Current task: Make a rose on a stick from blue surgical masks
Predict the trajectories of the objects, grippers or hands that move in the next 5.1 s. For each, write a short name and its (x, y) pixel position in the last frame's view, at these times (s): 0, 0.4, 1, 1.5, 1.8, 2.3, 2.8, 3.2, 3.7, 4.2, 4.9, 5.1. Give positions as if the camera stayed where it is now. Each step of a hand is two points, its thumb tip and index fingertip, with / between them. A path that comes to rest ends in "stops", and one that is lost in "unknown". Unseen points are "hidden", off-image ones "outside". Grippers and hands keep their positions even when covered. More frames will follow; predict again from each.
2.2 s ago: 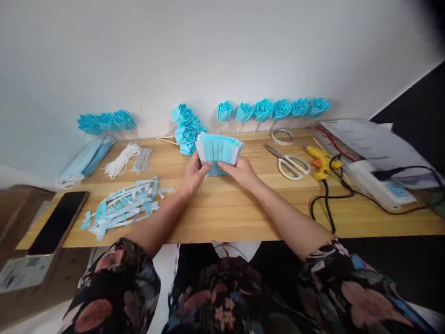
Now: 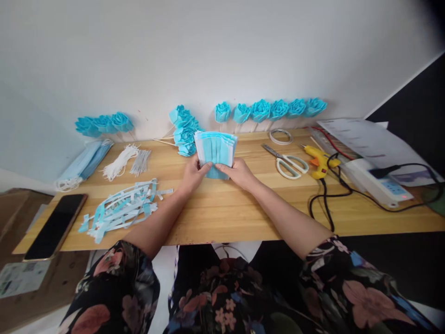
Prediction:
stack of blue surgical masks: (216, 152) (217, 153) (215, 151) (214, 152) (234, 139) (236, 138) (224, 144) (217, 150) stops
left hand: (214, 162)/(209, 154) (214, 162)/(210, 157) (213, 161)/(208, 155) (212, 162)/(209, 154) (219, 167)/(211, 159) (211, 158)/(207, 166) (211, 161)/(206, 159) (212, 162)/(209, 151) (213, 163)/(212, 153) stops
right hand: (214, 165)/(214, 167) (216, 164)/(214, 165) (214, 166)/(213, 166) (214, 166)/(214, 164) (223, 155)/(221, 152) (224, 154)/(222, 150) (216, 162)/(214, 159) (214, 165)/(213, 159) (213, 165)/(212, 157) (216, 161)/(215, 157) (215, 165)/(215, 162) (215, 164)/(215, 162)

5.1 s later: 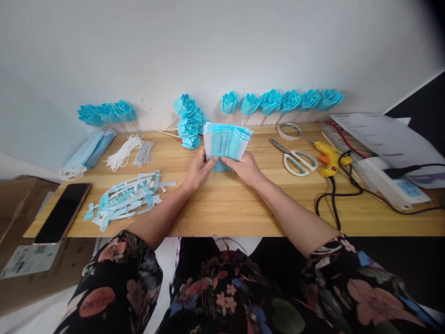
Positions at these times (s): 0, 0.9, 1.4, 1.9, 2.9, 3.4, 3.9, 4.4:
left hand: (218, 156)/(216, 149) (219, 156)/(215, 154) (215, 152)/(211, 150) (209, 149)/(214, 145) (217, 154)/(215, 150) (219, 155)/(215, 152) (220, 156)/(213, 159) (219, 154)/(211, 158)
right hand: (219, 158)/(219, 155) (221, 157)/(220, 157) (223, 153)/(223, 150) (221, 156)/(221, 155) (223, 154)/(222, 155) (222, 155)/(222, 155) (224, 153)/(224, 151) (227, 149)/(224, 152)

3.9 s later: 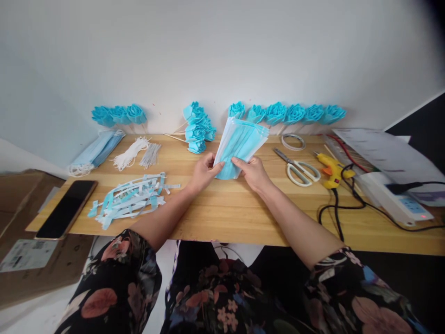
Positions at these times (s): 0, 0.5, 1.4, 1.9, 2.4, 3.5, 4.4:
stack of blue surgical masks: (238, 147) (236, 149) (230, 151) (233, 153) (247, 144) (230, 152) (228, 153)
left hand: (227, 162)/(219, 164) (225, 160)/(217, 163) (224, 161)/(221, 156) (225, 163)/(221, 159) (210, 150)/(219, 157) (222, 160)/(220, 155) (225, 162)/(219, 156)
right hand: (230, 159)/(229, 157) (234, 155)/(230, 158) (228, 161)/(229, 165) (228, 162)/(229, 165) (240, 153)/(235, 153) (227, 161)/(226, 163) (226, 164)/(224, 164)

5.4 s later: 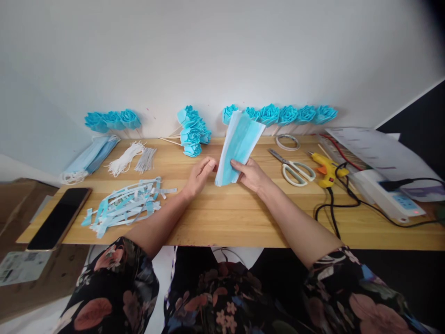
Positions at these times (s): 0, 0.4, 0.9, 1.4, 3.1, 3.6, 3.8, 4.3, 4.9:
stack of blue surgical masks: (238, 148) (228, 152) (222, 154) (227, 153) (218, 168) (217, 151) (216, 153) stops
left hand: (215, 160)/(216, 170) (216, 160)/(212, 164) (217, 163)/(213, 154) (218, 163)/(214, 160) (194, 142)/(205, 145) (212, 161)/(210, 161) (216, 163)/(211, 157) (221, 166)/(216, 161) (221, 165)/(217, 160)
right hand: (229, 161)/(226, 160) (223, 164)/(222, 162) (221, 167)/(222, 167) (223, 162)/(222, 165) (229, 163)/(225, 162) (228, 159)/(225, 158) (225, 164)/(222, 160) (224, 165)/(226, 171) (226, 162)/(225, 169)

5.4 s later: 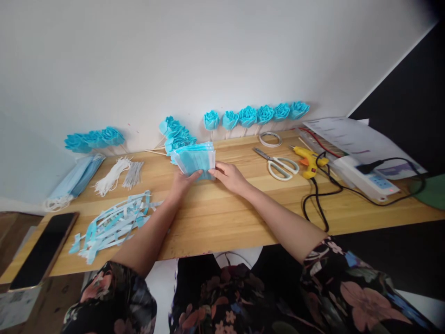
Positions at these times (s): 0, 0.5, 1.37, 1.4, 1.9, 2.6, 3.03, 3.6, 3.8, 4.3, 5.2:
right hand: (208, 170)/(209, 175) (210, 166)/(218, 176) (210, 168)/(217, 176) (210, 168)/(217, 176) (209, 169)/(211, 172) (210, 166)/(218, 173) (208, 169)/(211, 173) (207, 169)/(213, 175) (206, 171)/(212, 175) (206, 173)/(213, 178) (207, 167)/(218, 175)

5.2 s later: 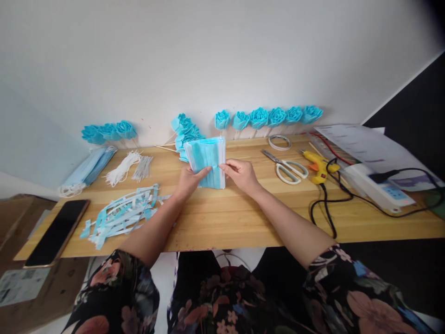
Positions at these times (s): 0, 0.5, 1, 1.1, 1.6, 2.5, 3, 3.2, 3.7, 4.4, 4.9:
stack of blue surgical masks: (207, 161) (207, 161) (210, 160) (208, 160) (204, 158) (208, 159) (209, 155) (208, 158) (223, 140) (211, 156) (211, 161)
left hand: (213, 167)/(210, 165) (213, 166)/(211, 164) (214, 168)/(213, 163) (214, 168)/(214, 164) (209, 166)/(208, 160) (201, 159)/(203, 155) (190, 201)/(195, 197) (173, 207)/(182, 201) (154, 206)/(161, 199) (211, 160)/(206, 157) (215, 169)/(211, 167)
right hand: (217, 165)/(226, 174) (217, 169)/(216, 171) (215, 168)/(214, 146) (213, 170)/(214, 146) (218, 169)/(213, 170) (216, 169)/(223, 176) (217, 166)/(228, 174) (216, 168)/(230, 175) (225, 157)/(229, 165) (219, 167)/(218, 168) (219, 169)/(220, 173)

